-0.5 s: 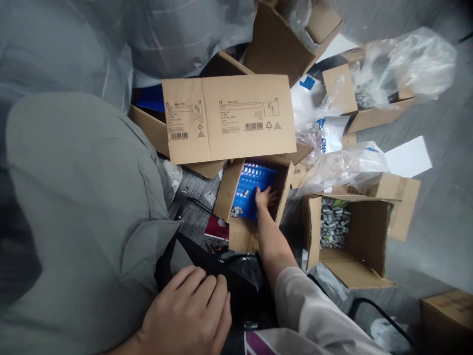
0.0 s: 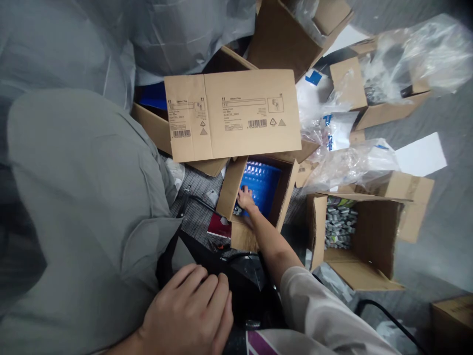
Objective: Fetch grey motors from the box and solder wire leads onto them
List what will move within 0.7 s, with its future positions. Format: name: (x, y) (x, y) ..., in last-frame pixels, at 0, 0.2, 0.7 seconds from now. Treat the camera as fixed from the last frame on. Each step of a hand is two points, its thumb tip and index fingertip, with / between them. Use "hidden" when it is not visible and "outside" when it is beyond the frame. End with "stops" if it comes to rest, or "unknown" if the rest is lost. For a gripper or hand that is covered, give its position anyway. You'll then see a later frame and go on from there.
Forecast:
right hand: (234, 197)/(237, 191) (232, 210)/(235, 203) (237, 209)/(241, 206)

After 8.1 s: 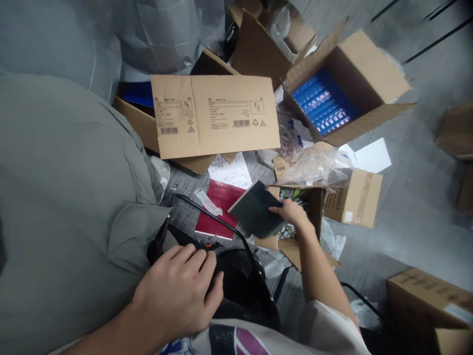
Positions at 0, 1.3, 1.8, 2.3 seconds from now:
cardboard box of grey motors: (296, 225) (291, 220) (291, 218) (267, 218)
dark green plastic tray: (256, 210) (222, 197) stops
right hand: (272, 204)/(278, 205) (265, 207)/(271, 205) (260, 212)/(265, 212) (243, 215)/(247, 213)

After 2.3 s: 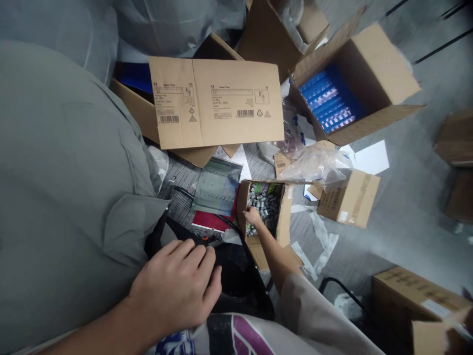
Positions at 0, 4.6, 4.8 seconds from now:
cardboard box of grey motors: (265, 214) (274, 218) (274, 218)
green and black printed flyer: (269, 189) (341, 178) (353, 174)
right hand: (242, 210)/(245, 208) (333, 173)/(331, 174) (345, 174)/(343, 175)

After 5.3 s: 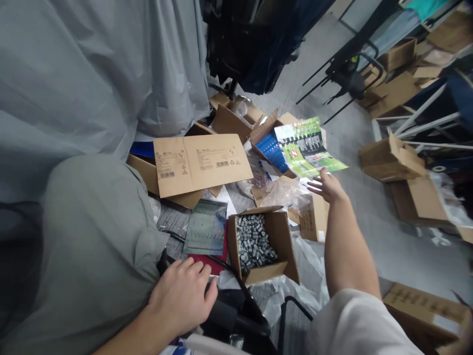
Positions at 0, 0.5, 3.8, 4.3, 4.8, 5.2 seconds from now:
green and black printed flyer: (307, 148) (261, 160) hidden hidden hidden hidden

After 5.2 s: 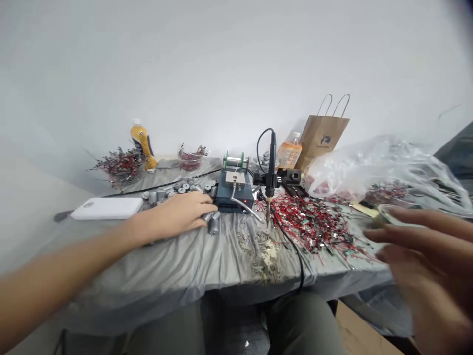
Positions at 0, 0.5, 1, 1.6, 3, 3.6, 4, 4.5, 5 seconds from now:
grey cylindrical motor: hidden (204, 215) (207, 205) (231, 235) (254, 231) stops
red and black wire lead: hidden hidden (307, 208) (294, 219) (297, 214) (291, 222) (290, 221) (282, 226) (276, 230)
left hand: (204, 219)/(215, 215) (203, 218)/(209, 209) (215, 213)/(209, 201) (238, 245)/(234, 235) (260, 240)/(254, 229) stops

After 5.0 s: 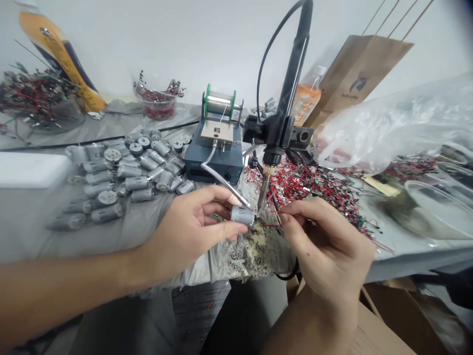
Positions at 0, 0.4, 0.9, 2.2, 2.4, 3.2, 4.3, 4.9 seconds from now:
red and black wire lead: (276, 216) (306, 200) hidden hidden hidden hidden hidden hidden
red and black wire lead: hidden hidden (287, 202) (270, 221) (269, 220) (268, 219) (274, 213) (270, 217)
right hand: (284, 215)/(283, 220) (312, 205)/(305, 202) (292, 203)/(287, 200) (282, 223)/(279, 225) (282, 222)/(278, 226) (280, 222)/(275, 224) (287, 218)/(281, 220) (284, 220)/(279, 223)

